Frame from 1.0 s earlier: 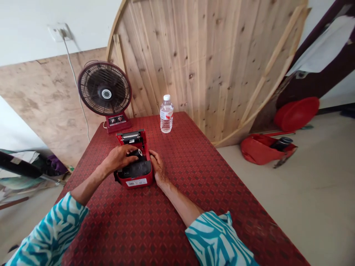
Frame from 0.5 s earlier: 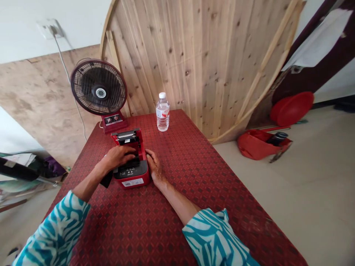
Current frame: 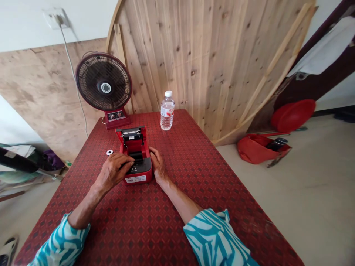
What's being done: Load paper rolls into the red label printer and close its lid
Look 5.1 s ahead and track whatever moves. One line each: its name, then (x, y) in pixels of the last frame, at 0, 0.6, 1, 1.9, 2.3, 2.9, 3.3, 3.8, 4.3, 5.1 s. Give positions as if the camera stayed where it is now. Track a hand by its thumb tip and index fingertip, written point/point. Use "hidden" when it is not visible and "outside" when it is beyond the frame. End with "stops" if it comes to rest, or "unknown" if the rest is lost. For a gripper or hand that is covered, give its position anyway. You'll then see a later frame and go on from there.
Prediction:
black paper roll with white core: (135, 156) (131, 156) (131, 156) (131, 156) (131, 156) (131, 156) (131, 156) (131, 156) (137, 156) (98, 140)
left hand: (133, 162)/(135, 162) (133, 177)/(136, 173) (132, 179)/(136, 173) (126, 172)/(126, 162) (131, 172)/(131, 160) (122, 165)/(121, 157) (122, 167)/(122, 157) (121, 164)/(122, 156) (135, 157)/(140, 156) (102, 139)/(100, 133)
right hand: (151, 153)/(148, 148) (153, 148)/(150, 143) (151, 133)/(146, 136) (151, 151)/(149, 145) (153, 154)/(150, 148) stops

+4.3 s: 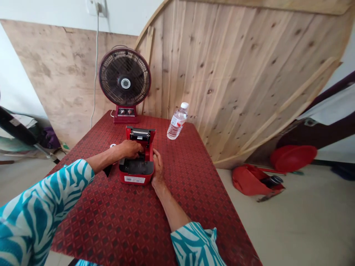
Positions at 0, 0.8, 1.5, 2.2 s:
black paper roll with white core: (140, 155) (106, 130) (115, 139) (115, 139)
left hand: (137, 156)/(141, 156) (110, 130)/(109, 124) (113, 137)/(112, 133) (111, 147)/(115, 141)

